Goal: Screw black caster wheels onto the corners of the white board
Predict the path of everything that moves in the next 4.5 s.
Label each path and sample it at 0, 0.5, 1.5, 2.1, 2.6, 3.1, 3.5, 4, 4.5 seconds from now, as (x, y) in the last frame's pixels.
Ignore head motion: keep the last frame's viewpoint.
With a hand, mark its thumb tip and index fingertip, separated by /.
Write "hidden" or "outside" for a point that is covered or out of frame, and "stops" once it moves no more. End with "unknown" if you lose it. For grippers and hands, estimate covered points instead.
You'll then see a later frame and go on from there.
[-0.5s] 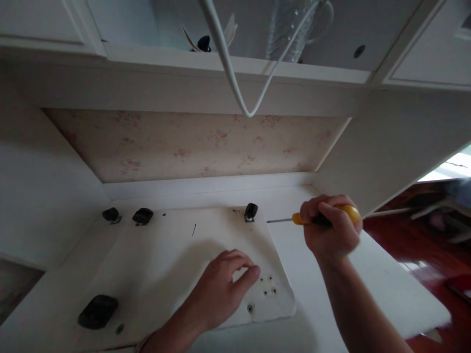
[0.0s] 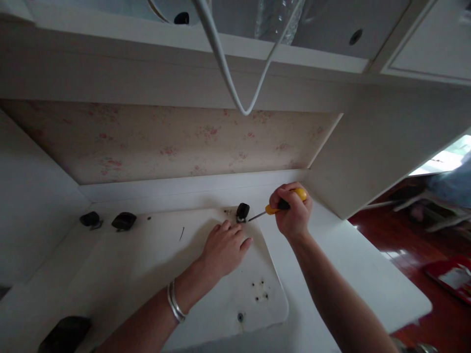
yellow and black screwdriver: (275, 207) (269, 204) (266, 203) (256, 200) (247, 198) (248, 197) (249, 196) (255, 200) (252, 204)
left hand: (255, 240)/(250, 246) (253, 236)/(250, 237) (249, 235)/(244, 233) (250, 233)/(245, 232) (246, 233)/(241, 235) stops
right hand: (280, 191)/(284, 196) (272, 188)/(277, 193) (268, 189)/(274, 194) (250, 183)/(255, 187) (247, 179)/(240, 170) (250, 180)/(242, 169) (250, 178)/(244, 167) (252, 182)/(254, 172) (258, 198)/(256, 175)

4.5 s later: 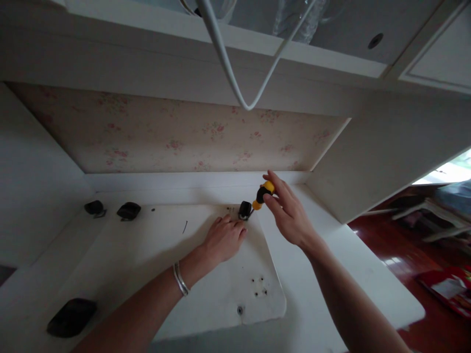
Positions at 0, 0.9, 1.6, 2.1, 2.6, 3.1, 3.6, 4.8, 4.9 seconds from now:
yellow and black screwdriver: (258, 202) (264, 208) (263, 203) (262, 204) (264, 204) (261, 206) (263, 206) (265, 212) (266, 210)
right hand: (264, 196)/(264, 173) (267, 203)/(270, 186) (269, 200)/(275, 178) (268, 203)/(270, 182) (270, 200)/(271, 182) (266, 204)/(268, 184) (266, 203)/(272, 183) (268, 208)/(271, 194) (270, 206)/(275, 191)

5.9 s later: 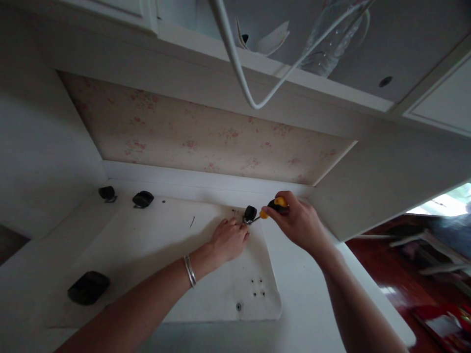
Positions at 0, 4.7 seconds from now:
yellow and black screwdriver: (268, 211) (292, 280)
left hand: (249, 234)/(245, 235) (196, 262)/(197, 261)
right hand: (266, 208)/(275, 202) (333, 288)/(350, 286)

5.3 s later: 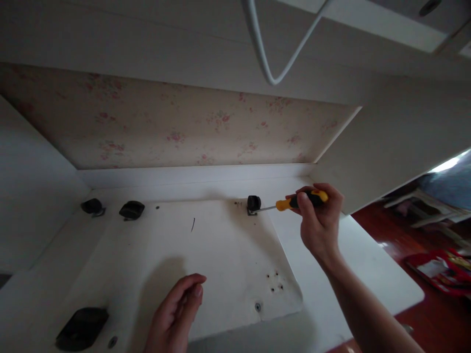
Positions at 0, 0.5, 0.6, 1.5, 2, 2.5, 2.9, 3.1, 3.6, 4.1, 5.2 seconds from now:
yellow and black screwdriver: (290, 203) (281, 200) (278, 197) (261, 186) (258, 188) (261, 188) (259, 189) (259, 189) (260, 191) (258, 193) (259, 195)
left hand: (200, 287)/(200, 281) (201, 287)/(204, 283) (201, 289)/(204, 283) (207, 288)/(208, 284) (208, 290)/(210, 285) (210, 291)/(211, 286) (211, 291)/(212, 286) (212, 291)/(212, 286) (212, 293)/(213, 287) stops
right hand: (299, 197)/(314, 188) (288, 193)/(298, 182) (281, 189)/(289, 178) (255, 170)/(255, 157) (256, 169)/(248, 156) (255, 172)/(253, 161) (254, 175)/(252, 160) (254, 173)/(253, 159) (255, 177)/(255, 168) (254, 180)/(253, 170) (255, 187)/(255, 174)

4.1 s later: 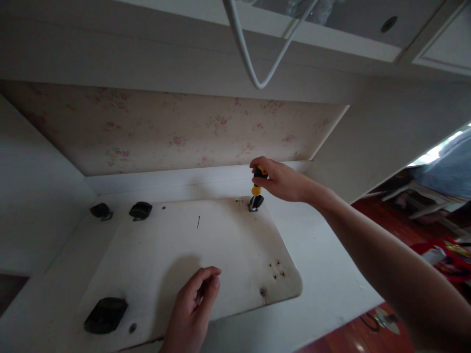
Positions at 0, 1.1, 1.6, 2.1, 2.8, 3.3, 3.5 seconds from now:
right hand: (252, 176)/(251, 167) (254, 182)/(253, 171) (252, 186)/(252, 172) (250, 186)/(252, 172) (245, 186)/(255, 174) stops

